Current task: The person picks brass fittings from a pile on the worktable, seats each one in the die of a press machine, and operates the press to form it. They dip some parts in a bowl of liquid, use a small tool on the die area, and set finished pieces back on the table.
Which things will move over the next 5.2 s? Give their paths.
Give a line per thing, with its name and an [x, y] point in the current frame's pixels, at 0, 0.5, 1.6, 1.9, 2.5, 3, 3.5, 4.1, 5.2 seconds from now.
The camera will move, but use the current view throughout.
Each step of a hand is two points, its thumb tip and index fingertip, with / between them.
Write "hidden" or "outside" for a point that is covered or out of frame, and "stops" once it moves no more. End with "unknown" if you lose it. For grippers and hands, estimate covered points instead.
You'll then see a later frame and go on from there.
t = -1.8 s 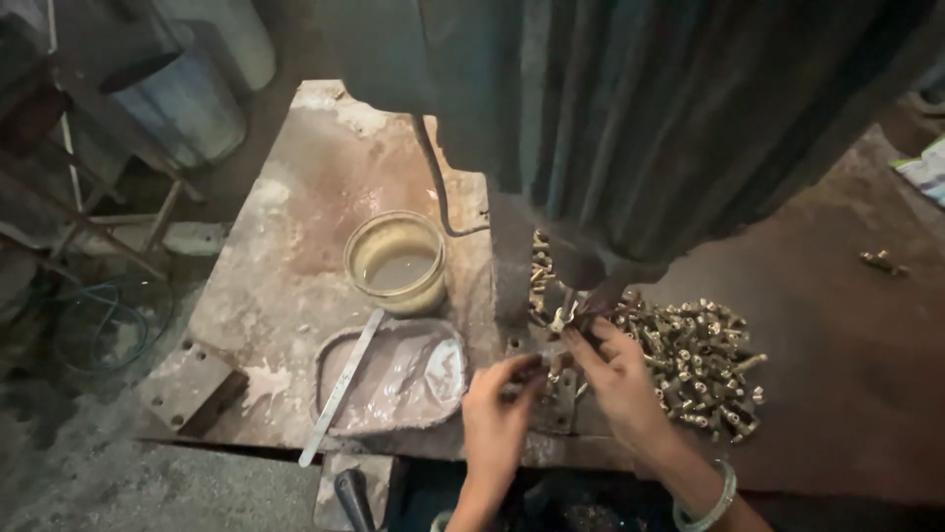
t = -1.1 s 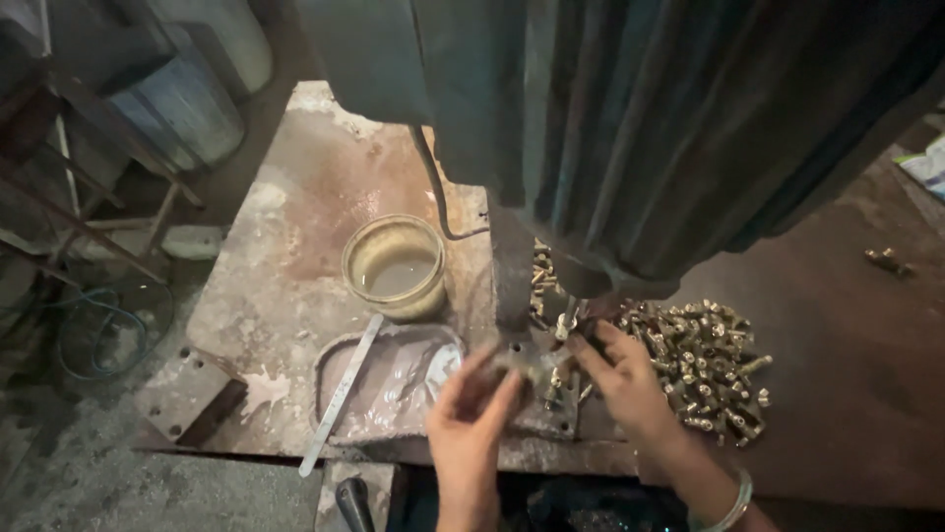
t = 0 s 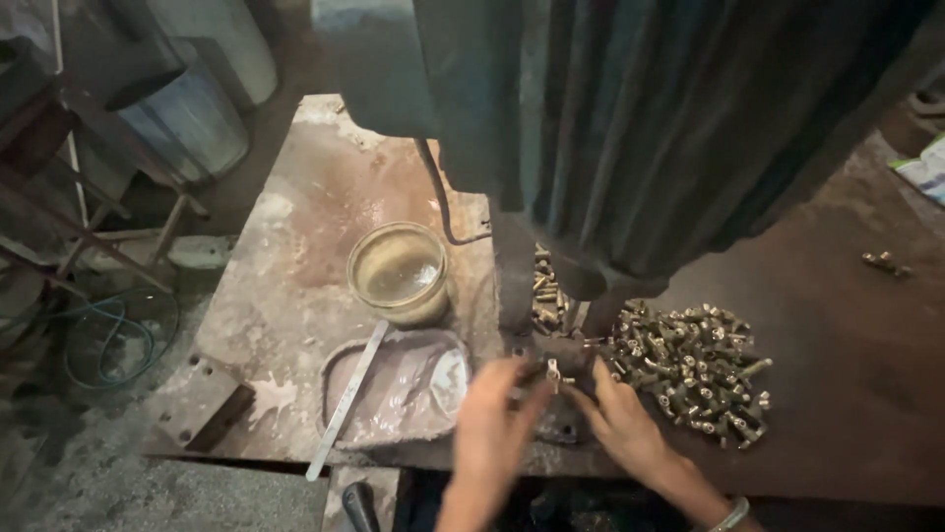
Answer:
brass fitting: [554, 372] [568, 320] [572, 313] [575, 316] [568, 318] [562, 326] stops
brass fitting: hidden hidden hidden [538, 368] [547, 394] stops
left hand: [527, 377]/[517, 349] [548, 355]/[541, 332] [581, 435]/[600, 402] [558, 418]/[563, 368] [544, 449]/[554, 428] [449, 404]/[451, 392] [520, 440]/[515, 427] [523, 419]/[514, 412] [520, 412]/[502, 385]
right hand: [570, 389]/[569, 359] [572, 348]/[563, 335] [584, 333]/[561, 318] [584, 329]/[562, 316] [577, 335]/[563, 325] [571, 341]/[554, 332] stops

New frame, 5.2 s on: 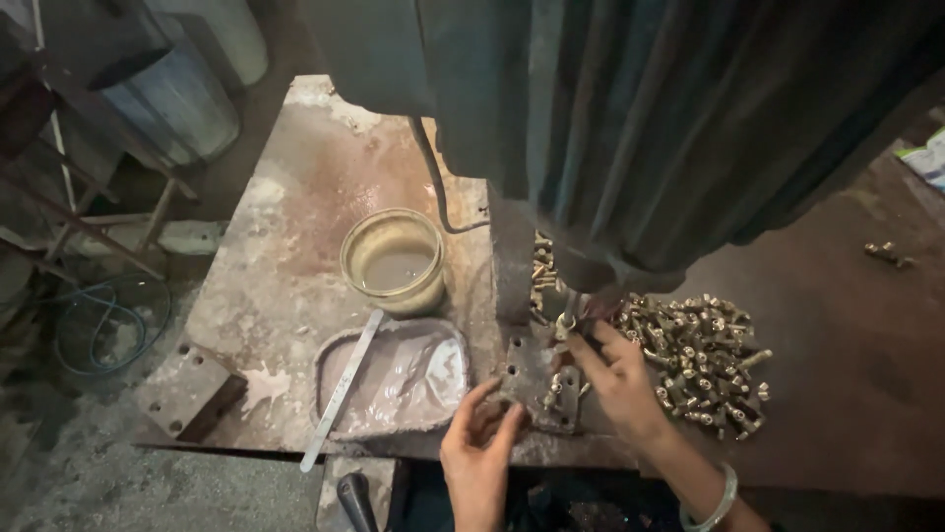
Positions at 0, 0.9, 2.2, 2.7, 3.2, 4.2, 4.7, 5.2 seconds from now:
brass fitting: [554, 390] hidden [557, 326] [553, 316] [555, 316] [560, 311] [572, 316] [555, 324]
brass fitting: hidden hidden hidden hidden [652, 369] [579, 384] [541, 392] [541, 392]
left hand: [517, 410]/[498, 382] [550, 360]/[545, 327] [553, 341]/[547, 311] [648, 382]/[656, 362] [639, 395]/[631, 356] [575, 403]/[587, 378] [606, 445]/[599, 418] [436, 407]/[444, 395]
right hand: [571, 339]/[557, 331] [578, 349]/[570, 333] [568, 347]/[558, 333] [559, 341]/[579, 330] [560, 337]/[555, 327] [574, 326]/[553, 314] [576, 329]/[561, 318] [562, 339]/[548, 330]

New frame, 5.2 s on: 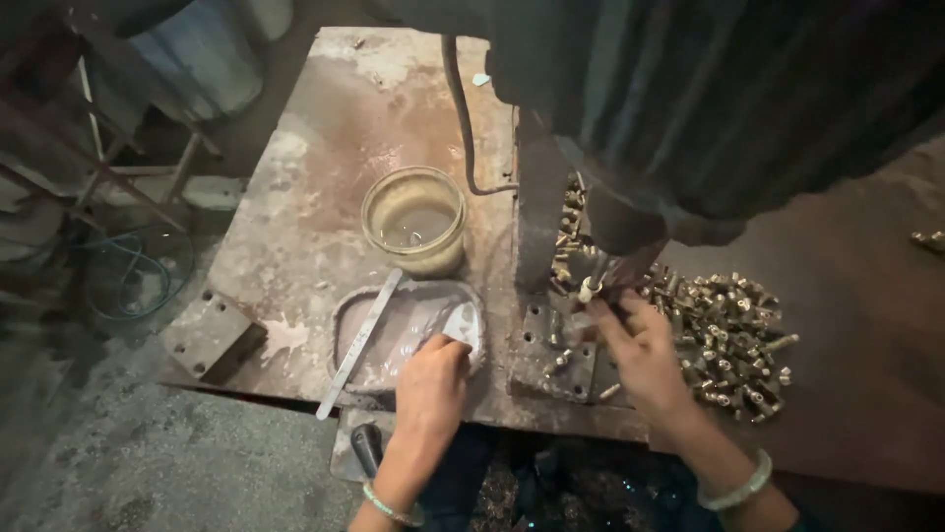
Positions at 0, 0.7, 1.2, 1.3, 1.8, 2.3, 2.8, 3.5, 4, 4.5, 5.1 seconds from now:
brass fitting: [558, 364] [558, 364] [558, 364] [558, 364] [558, 364] [553, 352] [549, 340] [600, 281] [582, 284] [596, 281] [597, 288]
brass fitting: hidden hidden hidden hidden hidden hidden hidden hidden hidden [560, 327] [559, 359]
left hand: [458, 361]/[467, 351] [533, 392]/[528, 380] [551, 339]/[534, 325] [563, 325]/[544, 315] [541, 367]/[528, 338] [571, 334]/[579, 302] [501, 296]/[502, 272] [582, 304]/[584, 269] [669, 371]/[700, 327] [555, 376]/[559, 339] [546, 413]/[561, 394]
right hand: [595, 306]/[580, 296] [594, 303]/[581, 296] [591, 304]/[579, 293] [590, 304]/[580, 294] [605, 306]/[593, 299] [599, 329]/[592, 312] [597, 387]/[586, 356] [596, 309]/[590, 296] [590, 304]/[591, 292] [607, 296]/[588, 286] [599, 305]/[586, 292]

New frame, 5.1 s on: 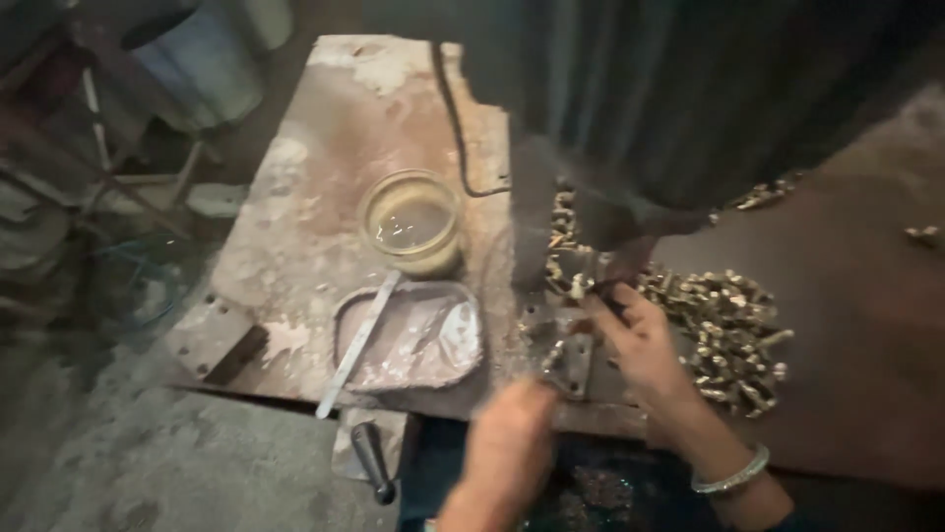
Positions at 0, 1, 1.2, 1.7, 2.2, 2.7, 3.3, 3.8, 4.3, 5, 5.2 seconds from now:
left hand: [535, 413]/[549, 394] [512, 395]/[506, 384] [523, 398]/[521, 380] [531, 358]/[524, 324] [532, 377]/[521, 347] [529, 395]/[518, 363] [534, 402]/[523, 370] [536, 403]/[525, 373] [535, 408]/[525, 376] stops
right hand: [582, 303]/[569, 292] [575, 304]/[568, 298] [570, 308]/[560, 297] [580, 307]/[576, 299] [577, 309]/[578, 301] [577, 310]/[571, 305] [578, 312]/[569, 302] [583, 316]/[587, 305] [578, 317]/[571, 310] [585, 319]/[583, 309] [584, 315]/[581, 305]

